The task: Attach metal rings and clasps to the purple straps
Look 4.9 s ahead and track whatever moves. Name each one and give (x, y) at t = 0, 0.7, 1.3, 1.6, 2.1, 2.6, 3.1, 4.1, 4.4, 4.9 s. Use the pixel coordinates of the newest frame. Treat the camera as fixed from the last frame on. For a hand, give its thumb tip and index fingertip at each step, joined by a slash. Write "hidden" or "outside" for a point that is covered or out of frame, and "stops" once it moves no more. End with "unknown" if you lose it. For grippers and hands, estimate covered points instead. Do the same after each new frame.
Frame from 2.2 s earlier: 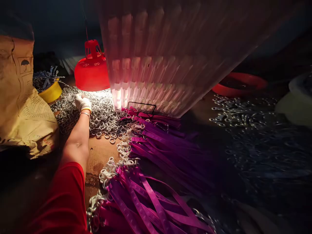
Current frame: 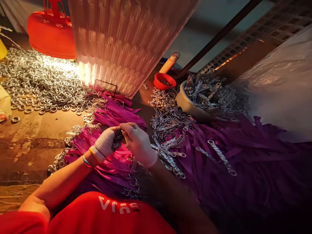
handful of metal rings: (117, 138) (118, 141) (118, 146) (118, 146) (125, 142) (117, 139) (116, 146) (115, 136) (115, 133) (131, 138)
metal ring: hidden (133, 132) (132, 135) (132, 135) (131, 132) (132, 130) (127, 133) (132, 143) (133, 145) (132, 141)
left hand: (123, 129)/(122, 131) (123, 130)/(127, 133) (127, 138)/(132, 134) (128, 136)/(132, 133) (127, 141)/(131, 138) (119, 123)/(131, 130) (128, 136)/(128, 139) (123, 124)/(126, 130) (118, 121)/(126, 125) (130, 141)/(131, 141)
right hand: (125, 132)/(118, 126) (129, 133)/(127, 127) (135, 132)/(132, 125) (135, 136)/(133, 128) (132, 134)/(130, 129) (134, 130)/(133, 124) (128, 133)/(124, 129) unknown

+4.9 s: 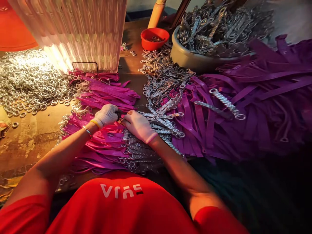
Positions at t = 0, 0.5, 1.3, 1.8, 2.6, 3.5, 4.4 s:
handful of metal rings: (118, 114) (113, 119) (102, 131) (107, 131) (101, 131) (109, 135) (105, 143)
textured silver clasp: hidden hidden hidden hidden hidden (151, 117) (124, 128)
left hand: (119, 117)/(119, 117) (120, 118)/(123, 117) (112, 123)/(109, 127) (115, 127)/(112, 129) (109, 129)/(108, 132) (106, 137)/(111, 138) (115, 131)/(118, 133)
right hand: (124, 121)/(124, 121) (131, 130)/(131, 130) (119, 126)/(115, 124) (116, 122)/(115, 121) (117, 131)/(116, 129) (143, 114)/(142, 114) (119, 130)/(117, 120)

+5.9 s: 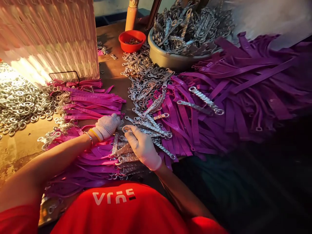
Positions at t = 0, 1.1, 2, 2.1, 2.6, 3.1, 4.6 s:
handful of metal rings: hidden (97, 147) (93, 148) (88, 144) (95, 158) hidden hidden
textured silver clasp: hidden hidden hidden hidden (143, 119) (100, 148) hidden
left hand: (116, 123)/(116, 122) (101, 147)/(101, 149) (100, 146)/(104, 145) (95, 141)/(100, 136) (102, 145)/(111, 136) unknown
right hand: (128, 133)/(124, 128) (106, 139)/(105, 137) (106, 147)/(109, 145) (117, 139)/(121, 139) (142, 115)/(143, 116) (99, 147)/(92, 144) unknown

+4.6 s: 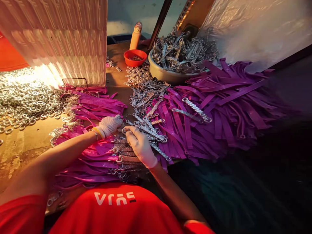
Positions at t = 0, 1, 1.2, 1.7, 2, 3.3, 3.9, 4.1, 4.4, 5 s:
handful of metal rings: hidden (95, 150) (95, 152) (93, 148) (99, 150) (94, 163) (97, 160) (98, 152) (109, 136) (105, 130)
textured silver clasp: hidden hidden hidden (137, 124) (134, 121) (112, 149) (118, 137) (120, 134) (122, 129) hidden
purple strap: hidden (85, 131) (86, 131) (89, 124) (89, 124) hidden hidden hidden hidden hidden
left hand: (120, 129)/(120, 126) (99, 148)/(100, 152) (101, 151)/(101, 153) (100, 138)/(104, 132) (108, 142)/(111, 131) (107, 150)/(104, 155) (108, 148)/(104, 153) (112, 141)/(107, 146) (119, 132)/(115, 138) (112, 119)/(114, 120)

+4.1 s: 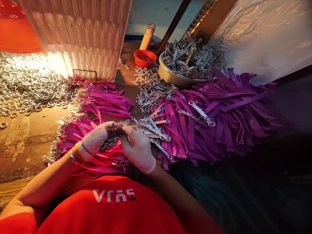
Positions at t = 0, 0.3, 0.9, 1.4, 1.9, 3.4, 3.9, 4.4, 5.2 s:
handful of metal rings: (110, 140) (120, 127) (114, 122) (111, 117) (97, 132) (100, 130) (98, 130) (96, 130) (98, 138)
textured silver clasp: hidden hidden hidden hidden hidden hidden hidden (154, 114) (113, 124)
purple strap: hidden hidden hidden hidden (99, 115) (101, 117) (108, 127) hidden hidden
left hand: (125, 131)/(119, 136) (130, 124)/(125, 130) (122, 112)/(124, 113) (120, 114)/(122, 112) (109, 122)/(107, 127) (104, 133)/(105, 132) (105, 122)/(104, 120) (103, 121)/(109, 117) (104, 128)/(109, 125)
right hand: (125, 135)/(120, 130) (134, 126)/(129, 118) (133, 114)/(132, 118) (125, 117)/(123, 122) (114, 131)/(109, 127) (113, 133)/(114, 131) (145, 124)/(146, 122) (151, 120)/(147, 120) (110, 125)/(110, 117)

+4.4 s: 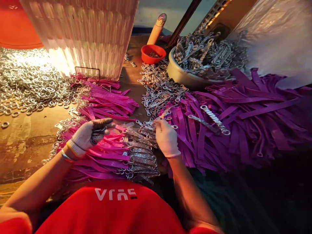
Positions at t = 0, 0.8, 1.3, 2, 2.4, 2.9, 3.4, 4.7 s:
handful of metal rings: (97, 135) (99, 144) (103, 142) (117, 126) (124, 118) (101, 136) (102, 137) (102, 147)
textured silver clasp: (160, 118) (115, 130) (114, 133) (157, 124) (139, 123) hidden hidden hidden
left hand: (105, 125)/(112, 121) (106, 134)/(112, 130) (112, 136)/(108, 144) (130, 121)/(132, 121) (132, 120)/(128, 122) (113, 134)/(107, 140) (108, 136)/(106, 140) (111, 137)/(116, 137)
right hand: (156, 124)/(152, 123) (112, 131)/(113, 122) (115, 133)/(109, 122) (152, 125)/(146, 125) (144, 127)/(139, 122) (115, 135)/(112, 133) (114, 135)/(114, 130) (138, 126)/(137, 124)

